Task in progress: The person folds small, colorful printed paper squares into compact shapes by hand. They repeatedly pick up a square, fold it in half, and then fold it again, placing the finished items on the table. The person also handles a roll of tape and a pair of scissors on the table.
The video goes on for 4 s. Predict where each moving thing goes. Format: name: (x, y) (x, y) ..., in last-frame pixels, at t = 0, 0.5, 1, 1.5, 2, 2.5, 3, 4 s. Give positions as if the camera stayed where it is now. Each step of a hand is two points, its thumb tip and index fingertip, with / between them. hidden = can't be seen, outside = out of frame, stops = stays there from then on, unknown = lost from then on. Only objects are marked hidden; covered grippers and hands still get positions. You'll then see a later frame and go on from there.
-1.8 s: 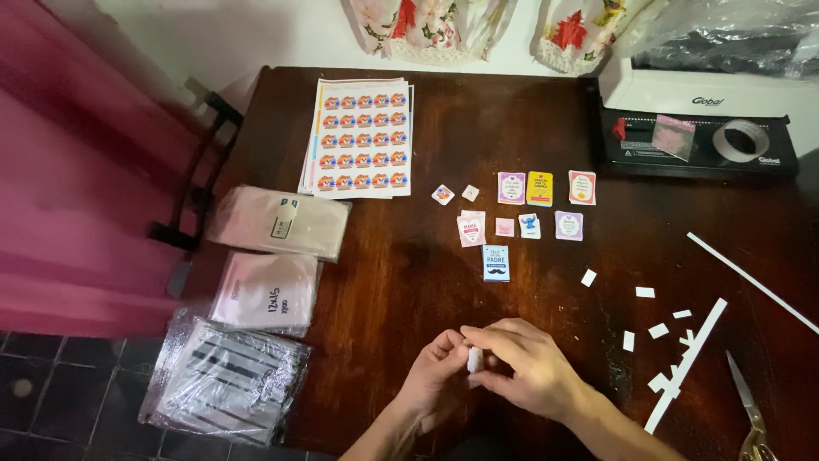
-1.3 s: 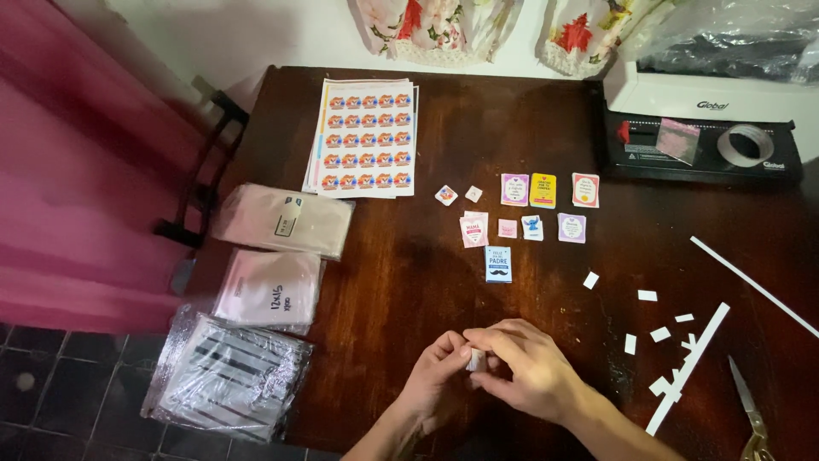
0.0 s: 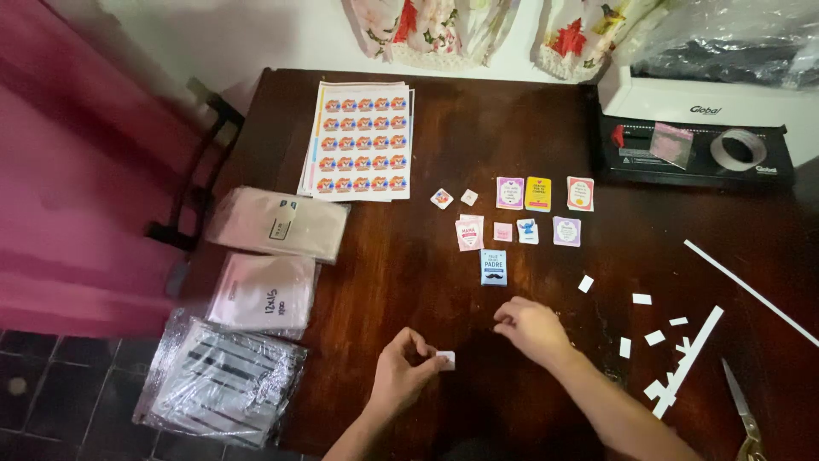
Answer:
small stack of printed paper squares: (445, 361) (447, 344) (451, 353) (445, 346) (451, 348) (437, 336) (451, 337) (446, 332)
left hand: (442, 356)/(422, 354) (444, 345)/(442, 341) (447, 359)/(448, 350) (444, 351)/(441, 347) (447, 359)/(447, 350) (432, 341)/(434, 336) (444, 347)/(443, 337) (441, 337)/(426, 327)
right hand: (499, 328)/(499, 320) (469, 336)/(475, 333) (457, 358)/(462, 354) (454, 354)/(461, 350) (456, 354)/(462, 356) (452, 366)/(456, 369) (476, 355)/(461, 313) (456, 353)/(454, 313)

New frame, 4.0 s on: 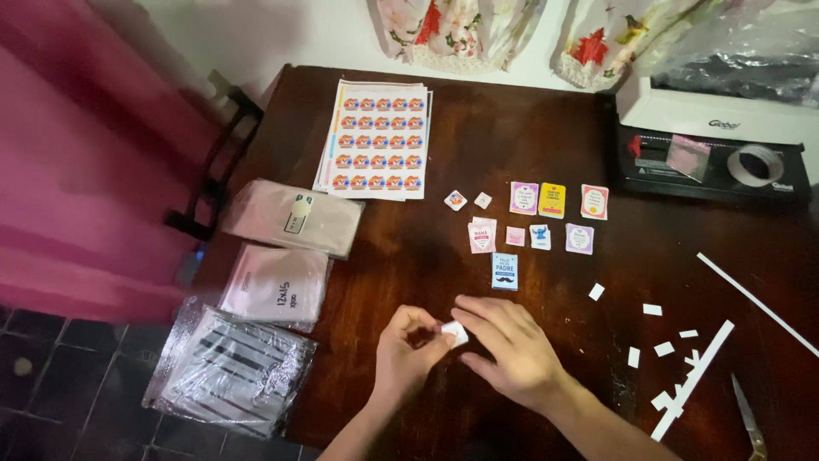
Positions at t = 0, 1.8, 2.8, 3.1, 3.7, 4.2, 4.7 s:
small clear bag with pink contents: (688, 156) (682, 155) (497, 317) (485, 340) (487, 353) (480, 361) (470, 375)
left hand: (449, 338)/(434, 328) (438, 331)/(434, 336) (489, 344)/(484, 332) (477, 351)/(471, 341) (477, 361)/(477, 352) (474, 367)/(474, 360) (471, 368)/(467, 366)
right hand: (465, 355)/(465, 314) (685, 176)/(713, 172) (528, 334)/(534, 325) (510, 361)/(518, 350) (492, 367)/(484, 352) (495, 362)/(491, 354) (494, 370)/(497, 366)

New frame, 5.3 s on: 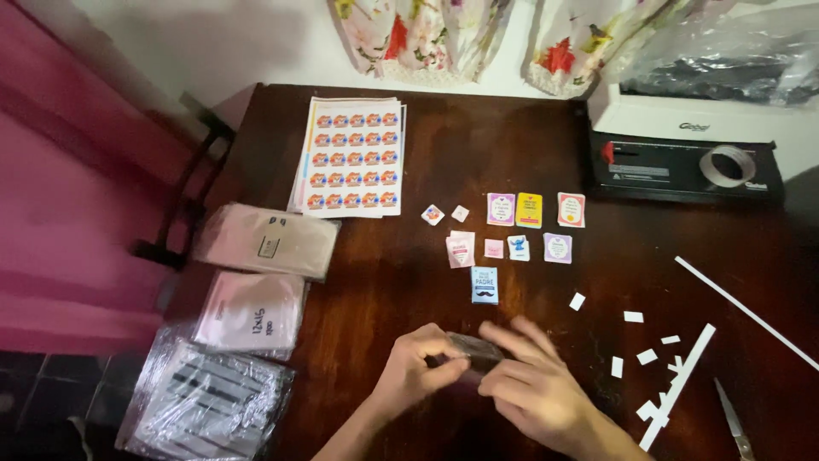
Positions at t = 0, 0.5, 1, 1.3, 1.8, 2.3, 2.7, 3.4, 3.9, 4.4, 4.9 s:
small stack of printed paper squares: hidden (407, 346) (438, 322) (438, 334) (445, 360) (449, 360) (453, 361) (445, 364) (453, 359) (458, 353) (447, 343)
small clear bag with pink contents: (473, 355) (639, 180) (667, 155) stops
left hand: (461, 365)/(459, 360) (410, 348)/(415, 334) (436, 324)/(437, 311) (440, 335)/(436, 324) (438, 368)/(440, 356) (447, 367)/(447, 356) (449, 368)/(449, 360) (443, 365)/(446, 361) (454, 368)/(444, 352) (447, 351)/(446, 346) (435, 340)/(435, 339)
right hand: (495, 392)/(489, 389) (673, 193)/(665, 198) (565, 252)/(560, 247) (455, 365)/(454, 359) (468, 350)/(467, 345) (459, 359)/(471, 353) (462, 362)/(478, 359) (468, 389)/(479, 378) (463, 378)/(464, 321) (463, 371)/(465, 323) (473, 375)/(480, 335)

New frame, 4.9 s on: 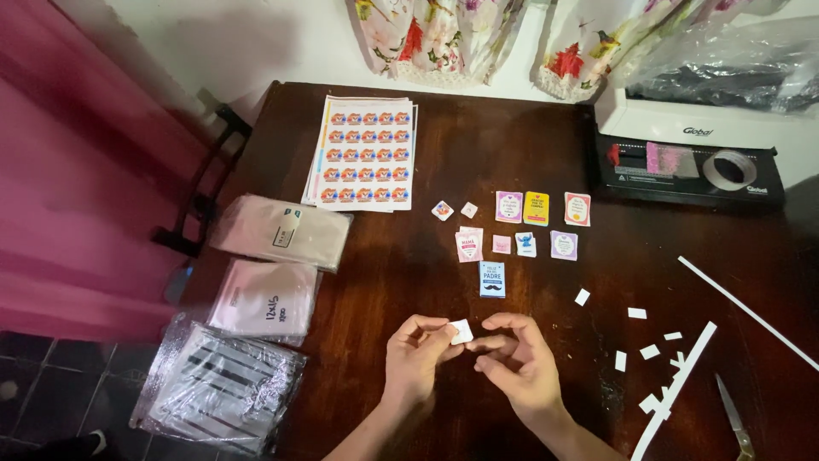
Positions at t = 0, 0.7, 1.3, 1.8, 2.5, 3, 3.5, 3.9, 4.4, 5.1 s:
small stack of printed paper squares: (459, 332) (469, 353) (466, 357) (461, 343) (471, 180) stops
wide long white paper strip: (674, 389) (674, 389) (674, 389) (674, 389) (674, 389) (674, 389) (694, 400) (692, 386) (692, 386) (783, 316)
left hand: (448, 328)/(447, 327) (463, 343)/(464, 338) (461, 350)/(459, 337) (451, 338)/(451, 326) (434, 360)/(433, 351) (436, 383)/(439, 369) (400, 423)/(398, 409) (381, 410)/(363, 381) (380, 406)/(365, 376) unknown
right hand: (484, 362)/(492, 324) (472, 367)/(470, 339) (466, 369)/(454, 341) (456, 357)/(448, 322) (472, 194)/(468, 175) (511, 350)/(527, 307) (613, 368)/(652, 319) (583, 327)/(616, 280) (603, 431)/(614, 379) (698, 341)/(727, 299)

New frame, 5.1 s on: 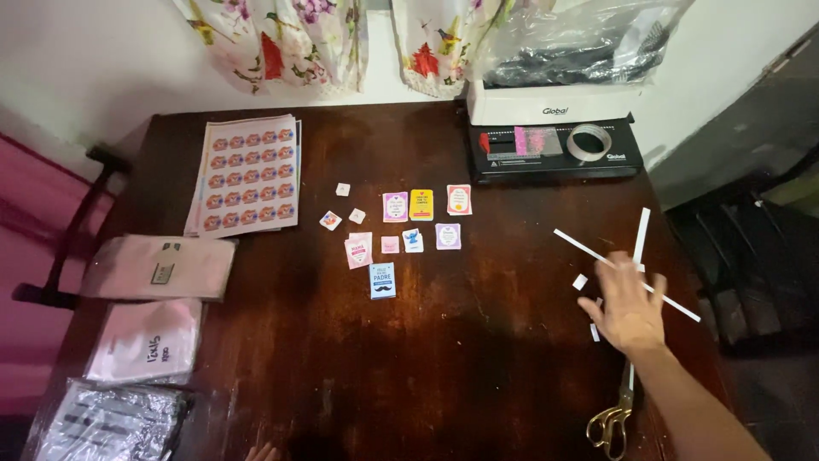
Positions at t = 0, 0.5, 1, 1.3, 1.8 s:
thin long white paper strip: (626, 274) (642, 279) (618, 277) (614, 276) hidden
right hand: (570, 305)/(589, 261) (575, 281)/(604, 243) (589, 321)/(620, 276) (594, 300)/(612, 273) (418, 314)/(398, 269)

